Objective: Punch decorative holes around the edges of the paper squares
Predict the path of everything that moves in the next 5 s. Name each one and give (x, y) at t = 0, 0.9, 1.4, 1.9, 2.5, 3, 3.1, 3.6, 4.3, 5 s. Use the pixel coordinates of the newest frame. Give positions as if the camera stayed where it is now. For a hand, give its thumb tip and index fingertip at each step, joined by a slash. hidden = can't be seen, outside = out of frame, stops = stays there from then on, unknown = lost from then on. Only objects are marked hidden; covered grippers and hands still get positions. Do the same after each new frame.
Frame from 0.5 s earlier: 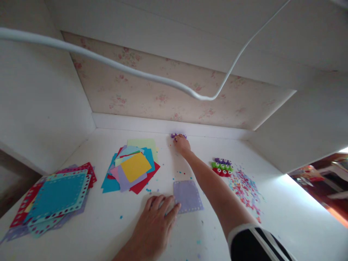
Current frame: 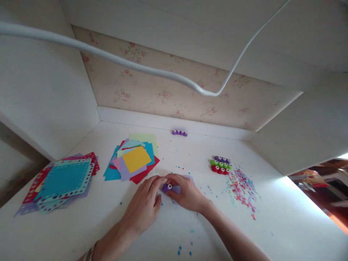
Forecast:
left hand: (158, 193)/(165, 179) (165, 196)/(167, 188) (164, 197)/(168, 188) (165, 196)/(169, 188) (168, 198)/(172, 186) (167, 194)/(171, 187) (166, 193)/(171, 186) (166, 193)/(170, 186) (166, 193)/(170, 185) (172, 186)/(169, 193)
right hand: (168, 191)/(164, 178) (185, 186)/(187, 174) (185, 188)/(185, 176) (184, 189)/(184, 177) (183, 191)/(181, 176) (180, 198)/(176, 185) (180, 199)/(176, 186) stops

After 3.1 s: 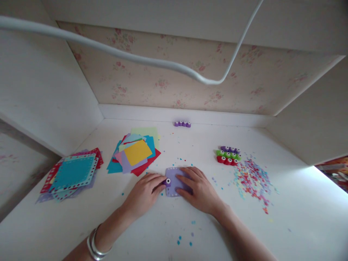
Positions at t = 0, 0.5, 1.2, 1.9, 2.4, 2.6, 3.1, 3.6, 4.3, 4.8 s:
purple craft punch: (167, 182) (167, 182) (167, 182) (167, 182) (167, 182) (167, 182) (157, 184) (165, 186) (222, 145) (220, 146)
left hand: (165, 185)/(170, 178) (164, 184)/(169, 178) (165, 185)/(168, 177) (170, 178)/(168, 184) (171, 178)/(167, 185) (169, 178)/(165, 183) (160, 178)/(159, 184) (162, 188)/(166, 176) (164, 182)/(168, 178) (160, 190)/(168, 190)

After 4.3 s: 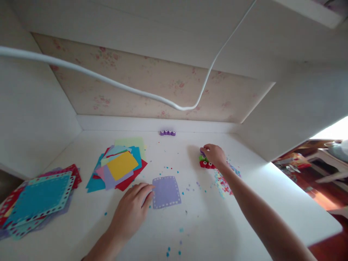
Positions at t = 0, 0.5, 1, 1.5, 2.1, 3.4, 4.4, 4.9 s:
purple craft punch: (173, 133) (173, 133) (173, 134) (164, 154) (153, 191) (155, 193) stops
left hand: (151, 193)/(155, 188) (147, 202)/(155, 201) (161, 216)/(168, 208) (167, 218)/(173, 213) (152, 197)/(156, 187) (154, 195)/(159, 188) (154, 196)/(160, 190) (154, 192)/(158, 187)
right hand: (203, 148)/(203, 150) (190, 146)/(190, 144) (171, 137)/(173, 134) (165, 156)/(166, 150) (175, 188)/(174, 177) (173, 190)/(174, 178) (172, 198)/(166, 189) (172, 198)/(166, 189)

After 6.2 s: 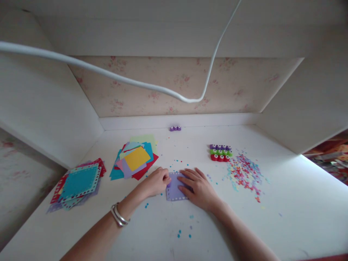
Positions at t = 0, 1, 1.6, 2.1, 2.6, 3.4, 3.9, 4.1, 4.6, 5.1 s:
lavender paper square: (177, 186) (177, 186) (177, 186) (177, 186) (177, 186) (177, 186) (177, 186) (177, 186) (186, 183) (183, 184)
purple craft punch: (168, 182) (170, 185) (215, 137) (227, 143) stops
purple craft punch: (179, 128) (179, 128) (179, 128) (179, 128) (179, 128) (179, 129) (166, 177) (166, 181) stops
left hand: (169, 178)/(166, 183) (167, 187)/(171, 174) (167, 193)/(171, 186) (165, 192)/(171, 189) (165, 193)/(172, 191) (175, 201)/(177, 194) (163, 186)/(164, 175) (165, 188)/(165, 175) (165, 184)/(167, 177) (164, 184)/(167, 177)
right hand: (181, 187)/(176, 179) (175, 190)/(168, 180) (216, 138)/(216, 138) (227, 142)/(228, 142) (224, 132)/(225, 134) (176, 130)/(177, 128) (167, 179)/(163, 170) (172, 183)/(165, 170) (187, 179)/(186, 173) (183, 181)/(184, 170)

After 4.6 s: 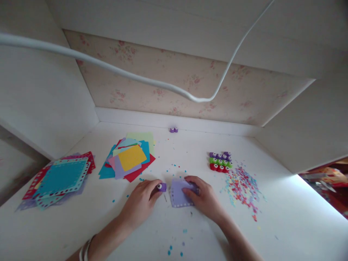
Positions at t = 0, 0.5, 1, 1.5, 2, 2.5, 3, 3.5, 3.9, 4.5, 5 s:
lavender paper square: (183, 193) (180, 194) (180, 194) (181, 195) (181, 196) (176, 197) (175, 200) (177, 197) stops
left hand: (160, 191)/(163, 184) (160, 191)/(163, 184) (160, 192)/(164, 185) (160, 192)/(166, 186) (162, 194)/(167, 186) (161, 196)/(167, 187) (161, 194)/(166, 187) (161, 194)/(166, 187) (161, 194)/(166, 188) (161, 194)/(166, 188) (167, 187)/(168, 190)
right hand: (185, 189)/(184, 182) (181, 190)/(182, 178) (180, 191)/(182, 179) (181, 192)/(181, 180) (180, 193)/(181, 180) (178, 201)/(172, 188) (176, 205)/(170, 189) stops

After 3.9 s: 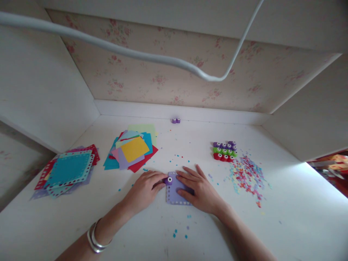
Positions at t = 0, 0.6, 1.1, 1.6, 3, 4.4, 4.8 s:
purple craft punch: (168, 181) (168, 181) (169, 179) (168, 179) (196, 163) (225, 142) (225, 142)
left hand: (165, 184)/(170, 177) (165, 184)/(169, 177) (171, 177)/(171, 179) (170, 178)/(167, 181) (168, 183)/(172, 177) (168, 198)/(178, 196) (166, 206)/(180, 198)
right hand: (180, 192)/(174, 177) (180, 193)/(174, 178) (179, 194)/(174, 179) (179, 195)/(174, 179) (202, 161)/(198, 155) (173, 120)/(174, 117) (179, 124)/(181, 121)

